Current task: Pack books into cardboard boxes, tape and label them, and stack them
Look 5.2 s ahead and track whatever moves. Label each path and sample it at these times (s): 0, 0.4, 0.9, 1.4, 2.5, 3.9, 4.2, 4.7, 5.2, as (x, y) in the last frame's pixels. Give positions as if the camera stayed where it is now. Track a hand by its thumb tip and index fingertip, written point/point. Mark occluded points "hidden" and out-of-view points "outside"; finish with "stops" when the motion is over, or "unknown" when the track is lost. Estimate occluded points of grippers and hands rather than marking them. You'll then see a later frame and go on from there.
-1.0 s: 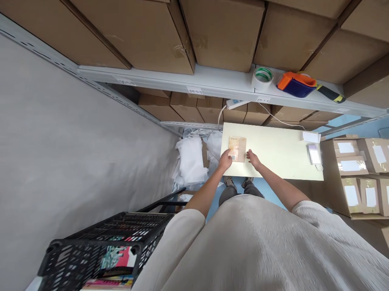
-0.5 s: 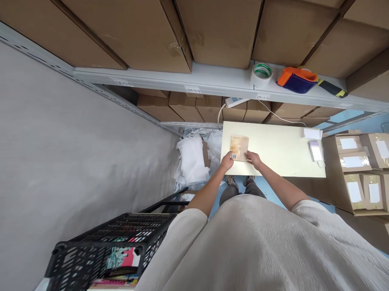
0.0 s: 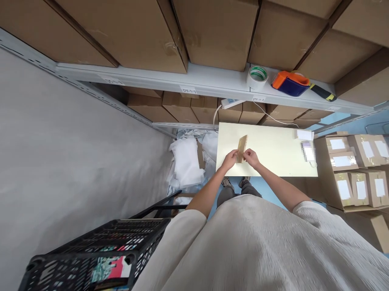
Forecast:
wooden puzzle board with colorful pieces: (242, 149) (230, 149) (229, 143) (227, 135) stops
black and yellow utility knife: (322, 92) (322, 92) (322, 92) (322, 92) (322, 92) (312, 142) (300, 151) (301, 155) (301, 155)
left hand: (235, 154)/(239, 150) (224, 154)/(224, 148) (225, 164)/(228, 152) (227, 155)/(226, 144) (240, 155)/(240, 146) (268, 166)/(269, 162) (268, 168)/(269, 164) (265, 166)/(266, 162) (262, 165)/(261, 160)
right hand: (241, 153)/(244, 155) (237, 160)/(234, 159) (238, 167)/(233, 157) (234, 158)/(230, 149) (280, 147)/(276, 141) (309, 146)/(311, 144) (298, 156)/(298, 154) (302, 137)/(300, 134) (291, 90)/(290, 82)

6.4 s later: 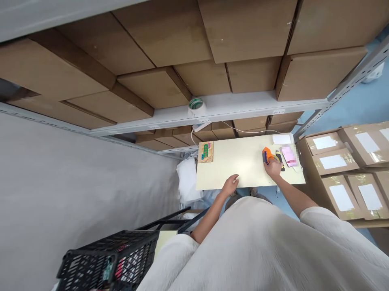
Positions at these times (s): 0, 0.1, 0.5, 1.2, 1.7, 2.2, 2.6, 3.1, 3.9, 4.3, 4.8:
translucent white foam wrapping sheet: hidden hidden hidden hidden hidden hidden hidden (186, 176) (179, 178) (175, 174) (215, 171)
left hand: (237, 180)/(240, 176) (237, 180)/(239, 176) (235, 183)/(237, 177) (201, 205)/(201, 199) (184, 216)/(183, 210) (178, 196)/(176, 192) (186, 184)/(184, 181) (188, 182)/(186, 180) (185, 182)/(183, 179) (182, 189)/(181, 183) (207, 183)/(209, 175)
right hand: (266, 162)/(267, 163) (265, 163)/(267, 164) (266, 164)/(267, 163) (219, 173)/(220, 171) (188, 186)/(189, 183) (179, 174)/(180, 173) (188, 167)/(189, 164) (191, 165)/(193, 162) (183, 165)/(183, 166) (184, 167)/(183, 164) (226, 171)/(225, 166)

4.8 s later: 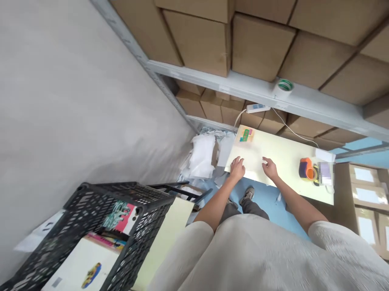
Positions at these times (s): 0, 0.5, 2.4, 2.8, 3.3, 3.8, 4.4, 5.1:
wooden puzzle board with colorful pieces: (246, 135) (246, 135) (243, 135) (256, 140) (256, 161) stops
translucent white foam wrapping sheet: (252, 158) (263, 165) (249, 163) (251, 163) (254, 163) (256, 164) (260, 165) (261, 164)
left hand: (242, 166)/(244, 159) (247, 172)/(248, 165) (242, 163)/(246, 150) (241, 163)/(243, 156) (242, 162)/(244, 156) (247, 173)/(247, 163) stops
right hand: (263, 163)/(261, 158) (272, 173)/(270, 169) (248, 143)/(248, 143) (262, 148)/(260, 148) (260, 169)/(259, 170) (260, 172)/(259, 174) (271, 174)/(273, 173) (266, 169)/(266, 171)

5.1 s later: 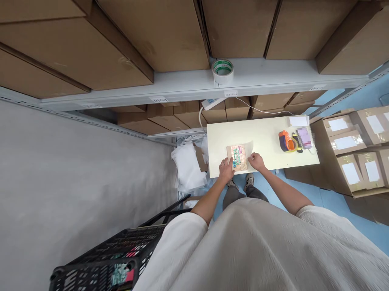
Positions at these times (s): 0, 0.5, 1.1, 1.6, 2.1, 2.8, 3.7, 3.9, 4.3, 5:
wooden puzzle board with colorful pieces: (238, 157) (236, 157) (235, 155) (240, 155) (245, 150) (236, 155) (240, 152) stops
left hand: (233, 171)/(232, 158) (229, 167)/(231, 159) (237, 165)/(238, 158) (245, 165)/(244, 158) (250, 158)/(246, 156) unknown
right hand: (249, 159)/(251, 160) (238, 162)/(238, 165) (246, 160)/(245, 156) (246, 156)/(247, 156) (248, 147)/(249, 154) (246, 159)/(246, 158) (268, 155)/(267, 154) (289, 154)/(287, 151) (296, 152)/(295, 148) (296, 149)/(296, 145)

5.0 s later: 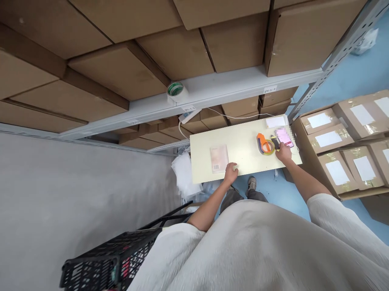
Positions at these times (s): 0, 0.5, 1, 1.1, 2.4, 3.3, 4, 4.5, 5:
black and yellow utility knife: (275, 143) (262, 135) (214, 161) (212, 160) (213, 176) (210, 167) (245, 113) (245, 77) (244, 77)
left hand: (235, 169)/(237, 165) (230, 169)/(232, 164) (206, 175)/(208, 171) (204, 176)/(206, 171) (200, 179)/(204, 170) (201, 179)/(203, 168) (221, 166)/(223, 159) stops
right hand: (278, 151)/(278, 147) (260, 143)/(261, 138) (214, 164)/(218, 163) (212, 162)/(217, 164) (216, 177)/(218, 178) (207, 169)/(214, 169) (244, 117)/(248, 111) (251, 82)/(249, 77) (247, 85)/(244, 79)

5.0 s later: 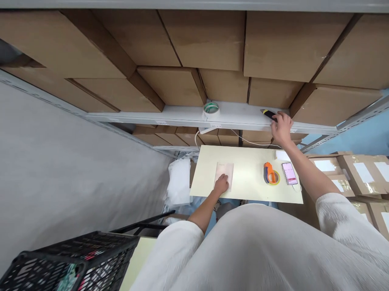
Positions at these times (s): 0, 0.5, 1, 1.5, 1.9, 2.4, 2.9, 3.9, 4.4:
wooden puzzle board with colorful pieces: (224, 175) (225, 176) (225, 176) (221, 175) (212, 167) (207, 159) (205, 158) (209, 161) (209, 161)
translucent white foam wrapping sheet: (224, 175) (225, 176) (225, 176) (221, 175) (212, 167) (207, 159) (205, 159) (209, 161) (209, 161)
left hand: (225, 183)/(228, 177) (216, 182)/(219, 177) (217, 182)/(220, 177) (215, 177)/(215, 174) (208, 170)/(209, 167) (205, 164)/(206, 161) (204, 170)/(205, 165) (203, 222)/(199, 212) (176, 272)/(169, 263)
right hand: (272, 123)/(271, 118) (239, 167)/(235, 166) (232, 180)/(233, 178) (228, 180)/(230, 179) (218, 171)/(221, 169) (213, 163)/(216, 161) (215, 165)/(217, 164) (212, 207)/(211, 205) (176, 255)/(176, 253)

